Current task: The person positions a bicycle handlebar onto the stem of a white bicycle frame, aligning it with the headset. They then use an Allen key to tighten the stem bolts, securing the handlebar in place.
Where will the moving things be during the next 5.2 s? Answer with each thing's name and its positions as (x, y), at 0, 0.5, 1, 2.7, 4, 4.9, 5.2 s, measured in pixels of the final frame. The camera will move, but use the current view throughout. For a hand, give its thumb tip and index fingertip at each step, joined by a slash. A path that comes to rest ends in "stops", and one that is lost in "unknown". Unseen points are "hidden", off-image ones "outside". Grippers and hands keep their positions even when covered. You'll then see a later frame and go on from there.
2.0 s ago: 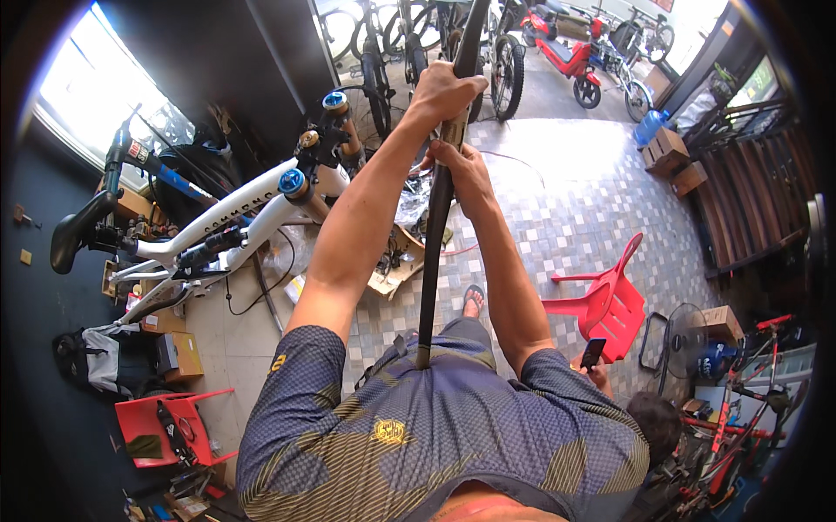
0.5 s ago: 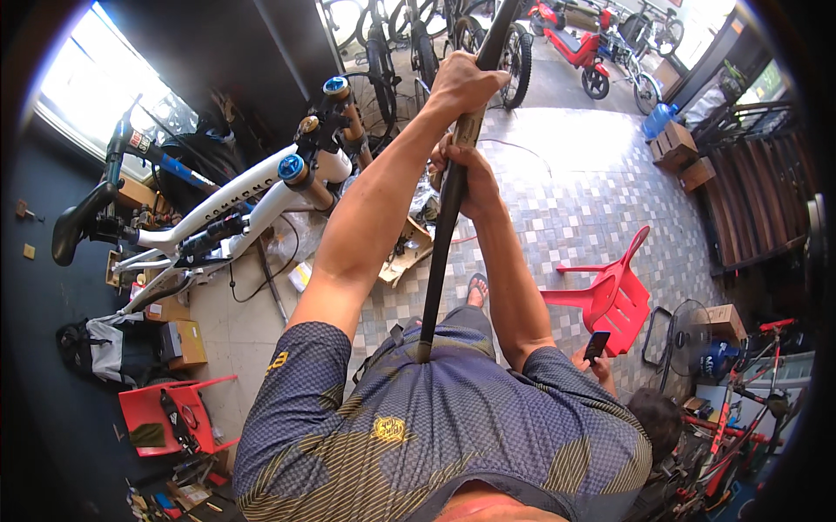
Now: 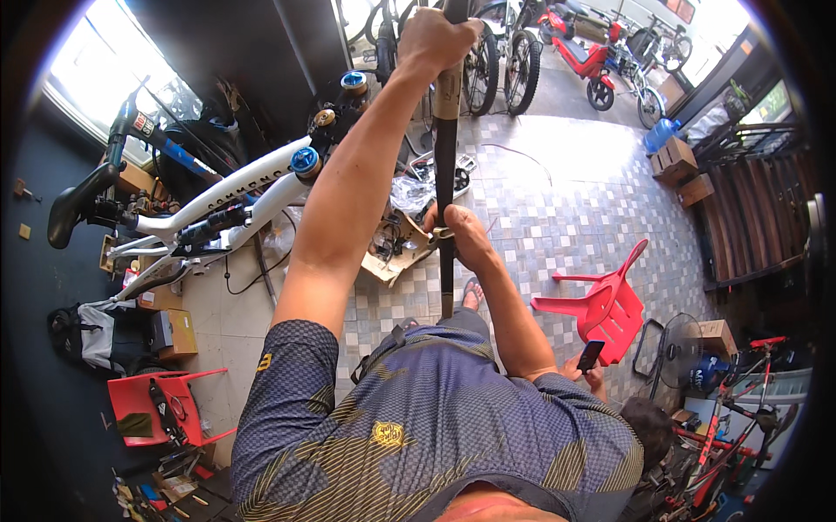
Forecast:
black handlebar with gold center: (449, 91) (406, 53) (439, 17) (528, 179) (433, 170) (435, 171) (442, 174)
gold stem clamp ring: (441, 234) hidden hidden hidden (419, 230) (408, 227) (424, 219)
gold stem clamp ring: hidden hidden hidden (588, 142) (444, 268) (458, 258) (462, 254)
black Allen key: hidden hidden hidden (483, 204) (430, 276) stops
left hand: (477, 27)/(452, 42) outside/(397, 9) outside (479, 232)/(486, 237) (400, 189)/(433, 214) (400, 188)/(441, 209) (397, 191)/(434, 222)
right hand: (435, 214)/(425, 227) (440, 290)/(438, 278) (530, 276)/(534, 254) (573, 85)/(553, 112) (449, 230)/(433, 225) (422, 252)/(418, 238) (438, 235)/(440, 217)

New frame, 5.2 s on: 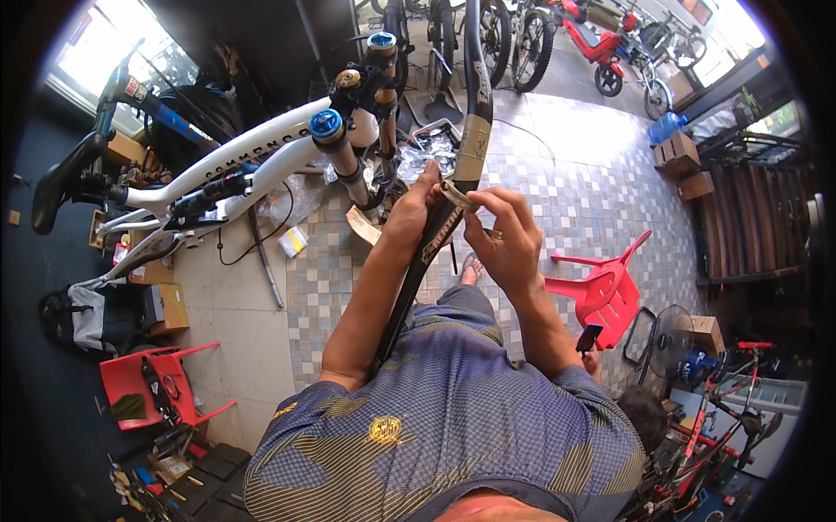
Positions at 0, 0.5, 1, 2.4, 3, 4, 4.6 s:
black handlebar with gold center: (473, 149) (468, 152) (477, 158) (508, 183) (505, 182) (519, 193) (509, 187)
gold stem clamp ring: (456, 196) (424, 260) (442, 233) (488, 223) (490, 222) (496, 232) (491, 231)
gold stem clamp ring: (494, 236) (479, 280) hidden hidden (556, 216) (542, 80) (533, 142)
black Allen key: (453, 257) (459, 269) (470, 282) (477, 289) (480, 287) (481, 295) (486, 301)
left hand: (422, 163)/(460, 199) (389, 160)/(469, 195) (393, 168)/(471, 195) (487, 231)/(488, 228) (491, 237)/(490, 232) (505, 259)/(499, 241) (486, 252)/(491, 241)
right hand: (468, 214)/(474, 195) (445, 273)/(446, 252) (456, 254)/(463, 234) (511, 234)/(527, 137) (536, 219)/(526, 144) (541, 87)/(529, 54) (569, 114)/(547, 76)

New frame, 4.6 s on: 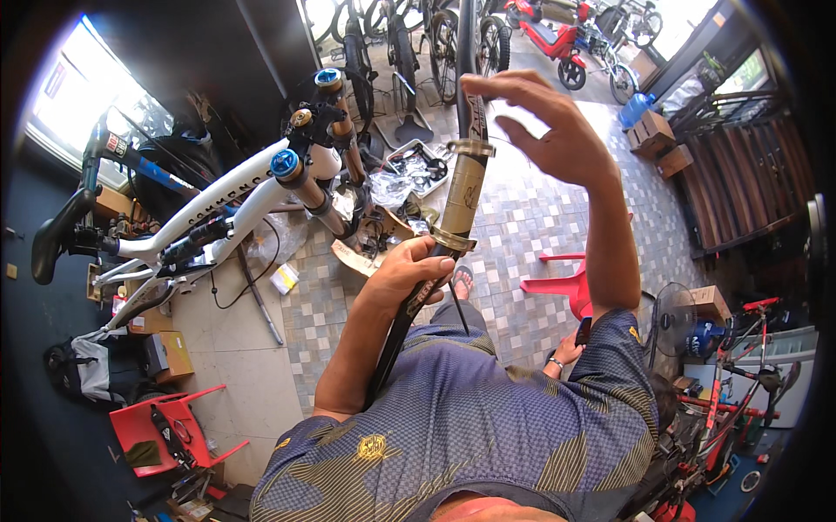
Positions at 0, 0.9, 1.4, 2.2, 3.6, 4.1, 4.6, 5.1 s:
black handlebar with gold center: (464, 194) (451, 191) (450, 196) (445, 203) (461, 191) (451, 205) (449, 199) (436, 214)
gold stem clamp ring: (453, 240) (443, 233) (438, 240) (433, 242) (446, 244) (439, 251) (440, 244) (432, 256)
gold stem clamp ring: (472, 147) (461, 145) (455, 152) (448, 165) (469, 148) (457, 167) (458, 162) (444, 181)
black Allen key: (458, 308) (445, 296) (391, 216) (379, 219) (408, 144) (411, 141) (408, 172) (417, 323)
left hand: (449, 260)/(456, 250) (444, 252)/(450, 244) (451, 269)/(442, 240) (445, 273)/(434, 244) (458, 201)/(447, 135) (441, 204)/(432, 153) (430, 177)/(423, 143) (409, 242)/(438, 231)
right hand: (504, 113)/(472, 82) (472, 207)/(471, 118) (466, 247)/(476, 139) (457, 253)/(467, 156) (444, 205)/(496, 144) (442, 207)/(482, 165) (437, 251)/(488, 143) (442, 273)/(464, 167)

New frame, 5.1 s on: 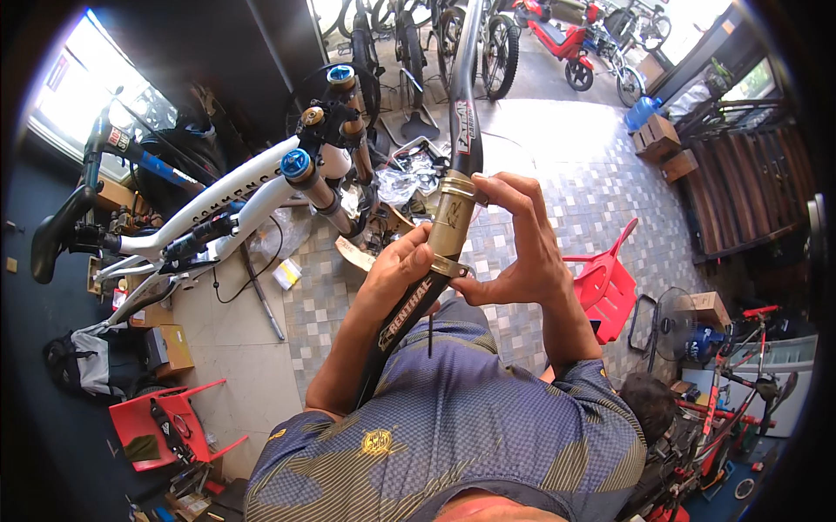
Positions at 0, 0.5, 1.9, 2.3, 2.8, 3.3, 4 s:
black handlebar with gold center: (452, 222) (483, 266) (462, 93) (476, 84) (476, 77) (463, 83) (461, 82)
gold stem clamp ring: (447, 265) (462, 295) (463, 68) (480, 59) (478, 48) (464, 58) (464, 48)
gold stem clamp ring: (461, 189) (501, 249) (457, 116) hidden hidden hidden (458, 108)
black Allen key: (430, 331) (466, 240) (504, 125) hidden hidden hidden hidden
left hand: (426, 252)/(451, 237) (469, 309)/(472, 284) (453, 76)/(449, 61) (449, 72)/(455, 53) (434, 61)/(455, 39) (426, 60)/(443, 54) (395, 57)/(435, 39)
right hand: (456, 281)/(483, 176) (531, 232)/(480, 204) (457, 170)/(453, 135) (467, 107)/(505, 60) (462, 90)/(496, 37) (458, 85)/(481, 46) (488, 125)/(486, 31)

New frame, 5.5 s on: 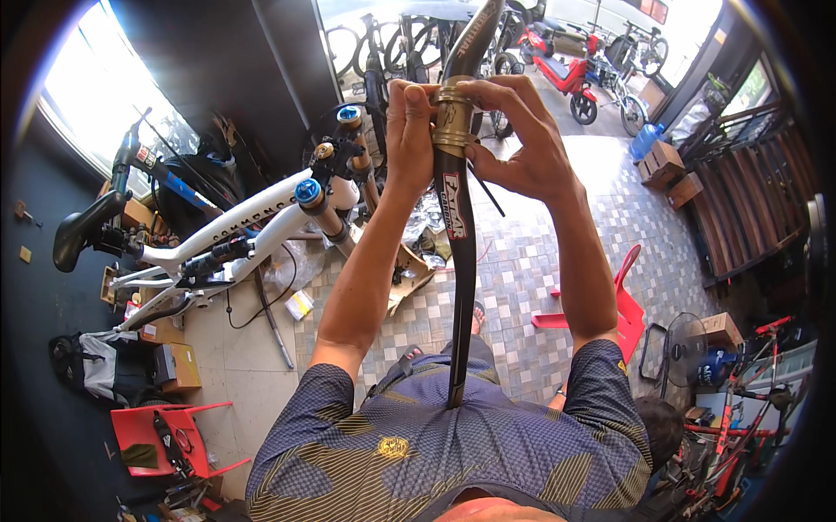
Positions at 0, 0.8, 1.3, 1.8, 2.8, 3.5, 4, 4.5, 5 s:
black handlebar with gold center: (453, 116) (454, 105) (429, 121) (415, 150) (403, 162) (387, 144) (441, 150) (382, 138) (359, 165)
gold stem clamp ring: (455, 97) (455, 85) (432, 99) (415, 132) (396, 144) (385, 130) (438, 137) (374, 132) (349, 159)
gold stem clamp ring: (452, 137) (448, 131) (422, 146) (413, 180) (401, 190) (392, 166) (441, 172) (395, 154) (380, 150)
black Allen key: (486, 191) (497, 221) (459, 243) (453, 281) (440, 299) (444, 243) (458, 193) (470, 151) (429, 113)
left hand: (411, 87)/(434, 97) (380, 116)/(427, 108) (438, 186)/(444, 165) (408, 212)/(444, 202) (379, 198)/(423, 198) (413, 180)/(421, 183) (459, 182)/(464, 177) (428, 148)/(417, 147) (396, 146)/(386, 139)
right hand: (472, 146)/(467, 88) (472, 147)/(479, 79) (440, 171)/(470, 84) (429, 192)/(449, 113) (413, 201)/(420, 135) (435, 219)/(428, 190) (470, 207)/(459, 197) (465, 187)/(473, 161) (443, 142)/(436, 112)

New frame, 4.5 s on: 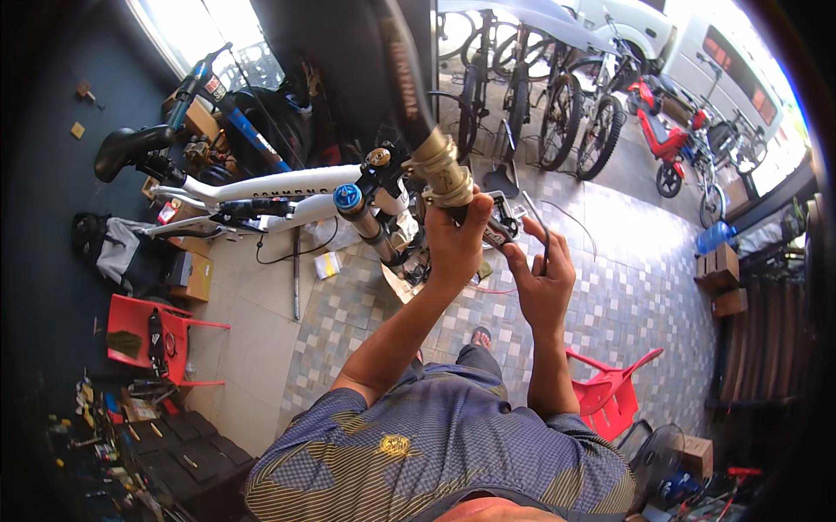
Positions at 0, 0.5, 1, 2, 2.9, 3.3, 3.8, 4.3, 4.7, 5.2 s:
black handlebar with gold center: (441, 168) (409, 187) (387, 197) (395, 177) (402, 188) (393, 168) (418, 166) (413, 171) stops
gold stem clamp ring: (435, 159) (398, 181) (373, 202) (385, 183) (392, 196) (383, 175) (407, 175) (403, 181) stops
gold stem clamp ring: (449, 191) (435, 181) (402, 180) (407, 162) (414, 170) (406, 150) (424, 154) (424, 163) (422, 149) (419, 150)
black Allen key: (530, 211) (505, 152) (459, 107) (444, 97) (454, 99) (511, 113) (485, 156) (477, 161) (467, 178) (459, 177)
left hand: (485, 199)/(476, 190) (451, 186)/(449, 167) (451, 194)/(448, 193) (343, 218)/(332, 217) (337, 229)/(355, 207) (310, 209)/(343, 194) (363, 203)/(370, 206) (368, 211)/(368, 214) (343, 201)/(355, 205) (369, 206)/(365, 210)
right hand: (511, 247)/(530, 223) (508, 188)/(513, 154) (475, 135)/(461, 107) (464, 116)/(445, 93) (465, 115)/(449, 89) (532, 118)/(531, 143) (444, 159)/(429, 181) (438, 168)/(426, 189) (410, 199)/(395, 188) (414, 191)/(413, 219)

